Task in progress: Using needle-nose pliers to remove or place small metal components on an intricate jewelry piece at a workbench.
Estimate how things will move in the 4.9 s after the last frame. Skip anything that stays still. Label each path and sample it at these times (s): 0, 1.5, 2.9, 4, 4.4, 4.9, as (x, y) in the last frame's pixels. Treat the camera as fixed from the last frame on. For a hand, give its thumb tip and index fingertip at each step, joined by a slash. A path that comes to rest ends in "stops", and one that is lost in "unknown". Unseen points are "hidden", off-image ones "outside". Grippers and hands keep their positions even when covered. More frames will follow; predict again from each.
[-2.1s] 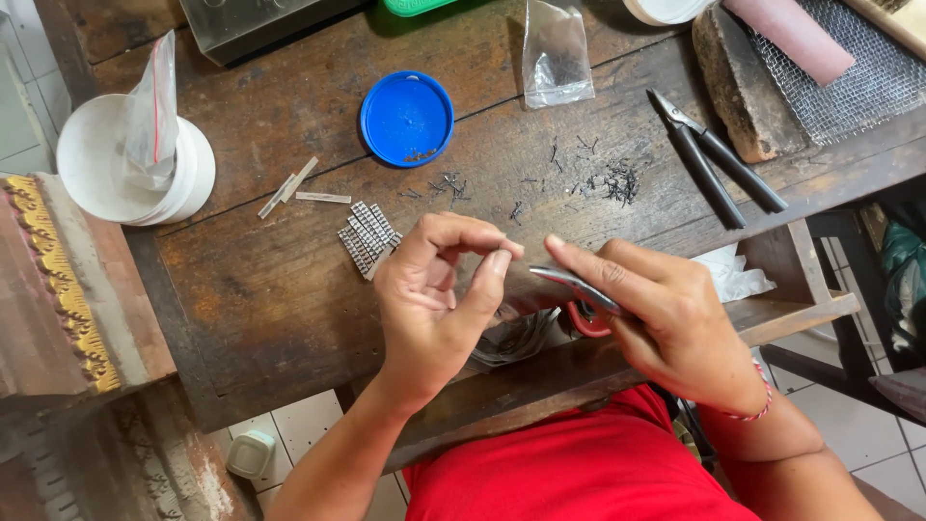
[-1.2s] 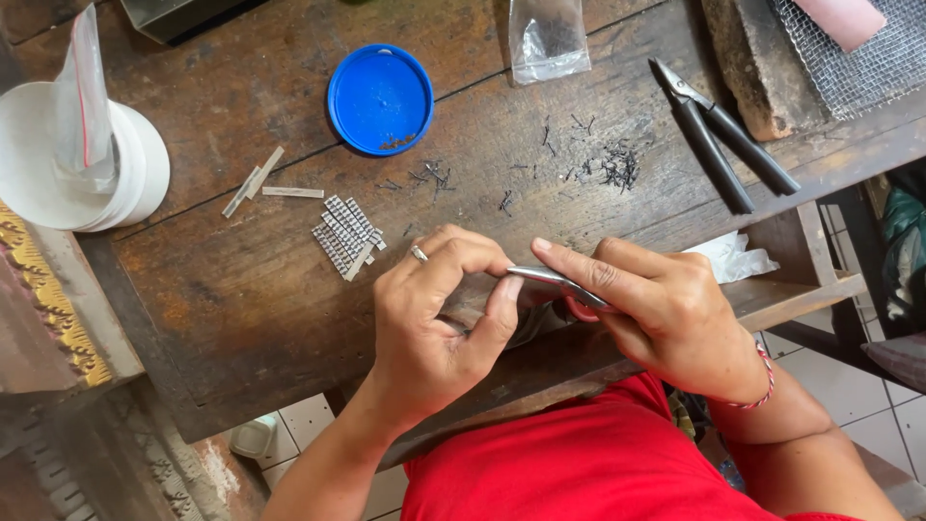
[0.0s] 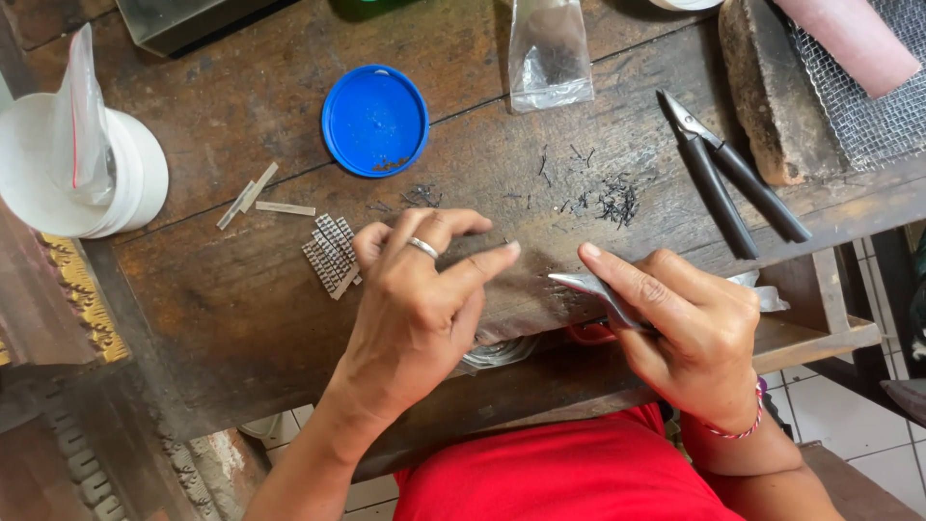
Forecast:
steel needle-nose pliers: (603, 297) (592, 328) (567, 351) (561, 359) (555, 360) (550, 375)
left hand: (469, 267)/(518, 255) (499, 299)/(517, 307) (492, 335)/(518, 333) (490, 337)/(513, 340) (488, 340)/(512, 343) (480, 362)/(493, 360)
right hand: (624, 288)/(591, 251) (576, 343)/(542, 293) (554, 373)/(531, 374) (557, 383)/(507, 349) (557, 381)/(505, 362) (554, 402)/(500, 395)

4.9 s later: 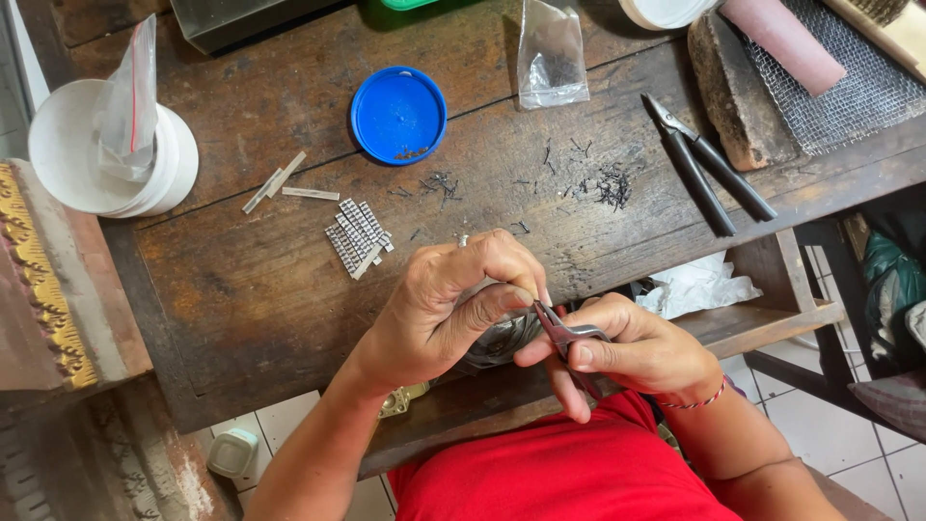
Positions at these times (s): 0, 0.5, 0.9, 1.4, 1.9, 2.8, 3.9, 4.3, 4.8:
steel needle-nose pliers: (567, 336) (565, 338) (570, 334) (569, 335) (609, 296) (579, 332) (537, 291) stops
tiny dark metal wire piece: (532, 302) (531, 304) (535, 299) (535, 300) hidden hidden (486, 249) stops
left hand: (522, 292)/(528, 299) (526, 296)/(528, 302) (524, 292)/(526, 302) (524, 292)/(525, 305) (536, 292)/(532, 297) (562, 288)/(559, 304) (473, 245)/(471, 269) (482, 248)/(480, 272) (483, 248)/(474, 269)
right hand: (573, 357)/(519, 360) (575, 357)/(521, 363) (578, 356)/(524, 358) (575, 355)/(522, 357) (585, 308)/(561, 274) (588, 313)/(579, 281) (534, 311)/(505, 288) (538, 307)/(515, 309) (535, 308)/(500, 292)

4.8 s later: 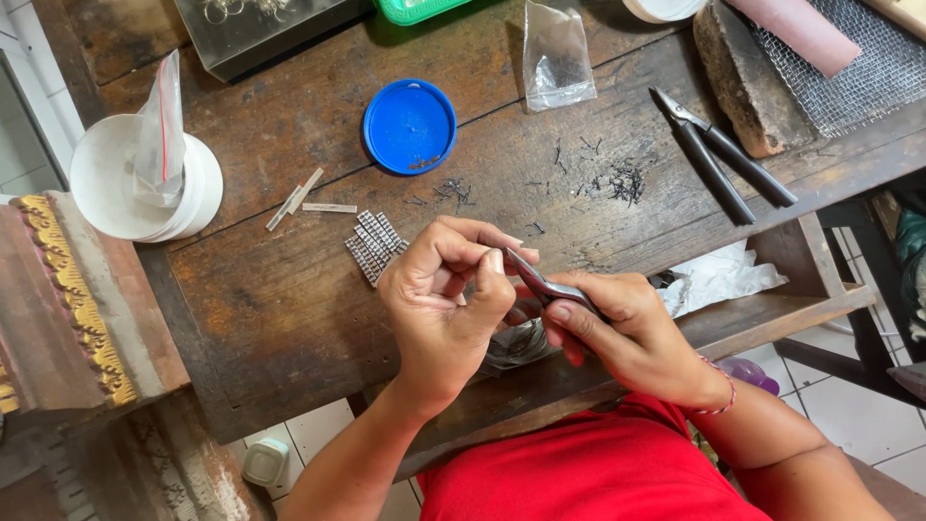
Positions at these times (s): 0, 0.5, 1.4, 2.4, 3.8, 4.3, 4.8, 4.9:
steel needle-nose pliers: (554, 291) (565, 284) (580, 290) (605, 269) (647, 218) stops
tiny dark metal wire piece: (503, 250) (510, 252) (527, 257) hidden hidden hidden hidden hidden
left hand: (497, 253)/(490, 273) (512, 261)/(502, 275) (518, 265)/(511, 272) (511, 249)/(494, 247) (440, 189)/(452, 179) (523, 212)/(537, 223) (525, 170)/(568, 153) (513, 150)/(553, 141)
right hand: (552, 308)/(517, 294) (566, 301)/(538, 258) (582, 311)/(542, 270) (608, 279)/(576, 230) (651, 209)/(634, 176) stops

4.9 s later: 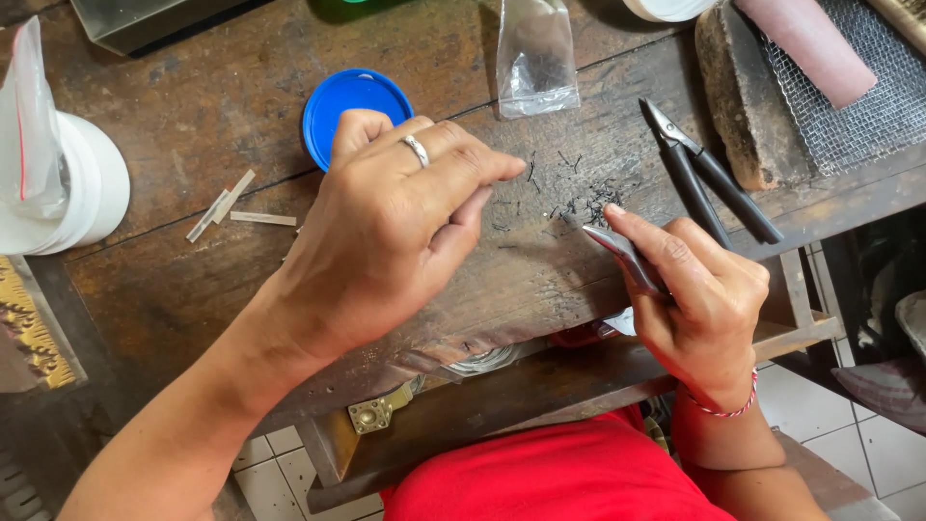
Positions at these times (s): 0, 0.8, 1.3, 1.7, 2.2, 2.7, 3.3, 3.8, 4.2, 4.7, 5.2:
steel needle-nose pliers: (628, 253) (624, 253) (621, 252) (588, 302) (557, 325) (570, 261) (624, 265) (577, 290) (560, 285) (558, 280) (562, 328)
tiny metal jewelry component: hidden hidden hidden (509, 323) hidden hidden hidden (509, 278) (500, 270) (503, 261) (497, 305)
left hand: (471, 178)/(517, 172) (488, 229)/(482, 228) (473, 241)/(471, 244) (491, 317)/(468, 308) (501, 336)/(495, 291) (452, 248)/(446, 215) (529, 279)/(529, 290) (490, 268)/(493, 270) (486, 266)/(489, 265) (490, 264)/(500, 262) (479, 321)/(475, 319)
right hand: (631, 242)/(613, 212) (628, 243)/(610, 212) (625, 242)/(605, 211) (596, 301)/(562, 247) (586, 329)/(525, 282) (591, 273)/(558, 219) (606, 259)/(602, 238) (575, 286)/(562, 243) (579, 267)/(550, 235) (594, 280)/(549, 243) (555, 348)/(517, 302)

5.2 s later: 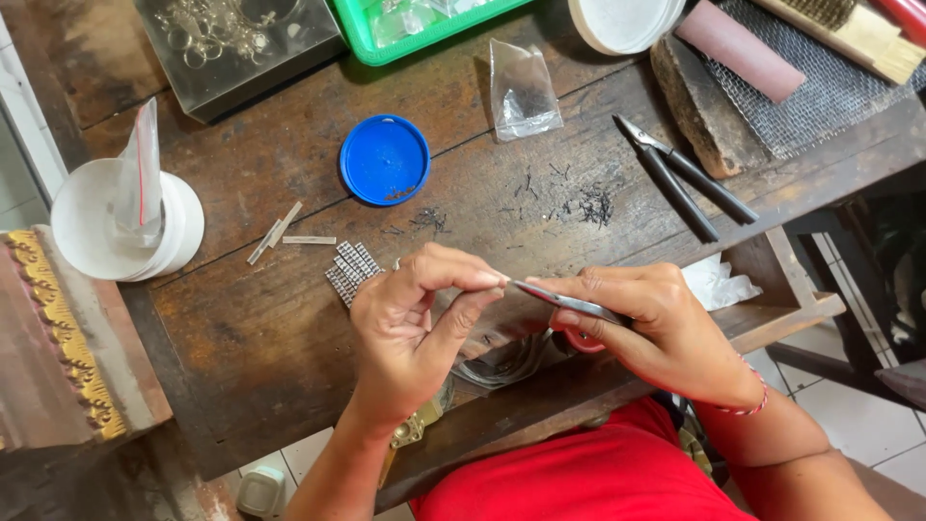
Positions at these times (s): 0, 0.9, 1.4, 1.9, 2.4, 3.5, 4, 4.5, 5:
steel needle-nose pliers: (567, 302) (566, 326) (584, 313) (576, 330) (566, 306) (565, 305) (609, 315) (607, 269) (609, 286)
tiny metal jewelry component: (508, 282) (508, 314) (511, 303) (516, 324) (507, 295) (511, 294) hidden hidden hidden
left hand: (493, 290)/(489, 287) (501, 318)/(497, 309) (497, 313)/(469, 276) (507, 334)/(486, 293) (496, 307)/(475, 292) (503, 301)/(501, 305) (538, 316)/(536, 304) (405, 255)/(409, 256) (409, 285)/(355, 263)
right hand: (563, 321)/(526, 284) (562, 349)/(521, 329) (579, 327)/(537, 296) (572, 351)/(526, 321) (587, 305)/(549, 271) (571, 308)/(546, 273) (624, 298)/(580, 278) (619, 248)/(602, 231) (621, 258)/(597, 245)

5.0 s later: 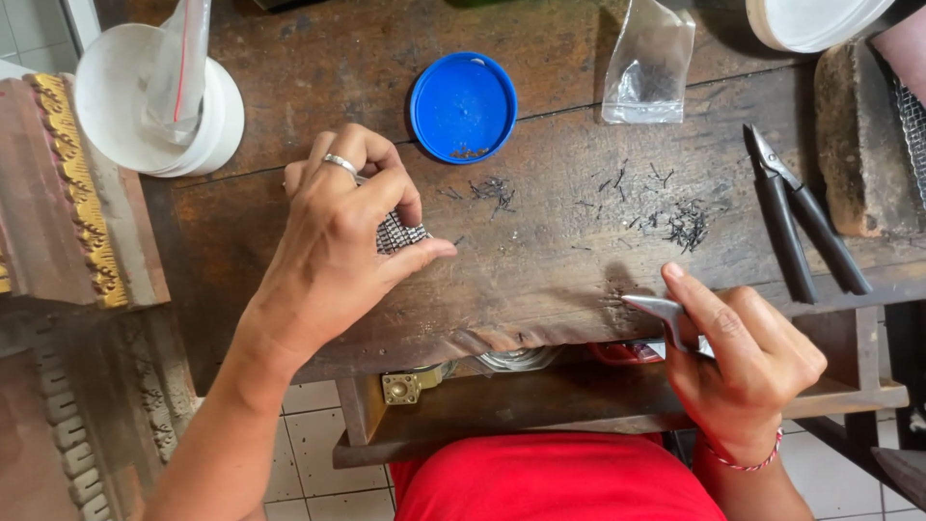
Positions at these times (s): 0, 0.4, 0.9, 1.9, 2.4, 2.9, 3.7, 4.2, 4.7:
steel needle-nose pliers: (671, 317) (668, 334) (668, 331) (686, 376) (674, 364) (678, 332) (626, 335) (619, 334) (632, 347)
left hand: (450, 256)/(400, 221) (477, 177)/(473, 159) (466, 242)/(462, 221) (595, 251)/(596, 236) (582, 232)/(583, 226) (624, 266)/(634, 252) (574, 301)/(551, 280) (564, 295)/(531, 274) (564, 309)/(580, 290)
right hand: (694, 290)/(673, 269) (719, 321)/(672, 283) (716, 321)/(671, 285) (714, 360)/(685, 320) (713, 354)/(676, 311) (677, 323)/(680, 285) (632, 332)/(610, 288) (621, 334)/(603, 287) (610, 359)/(587, 310)

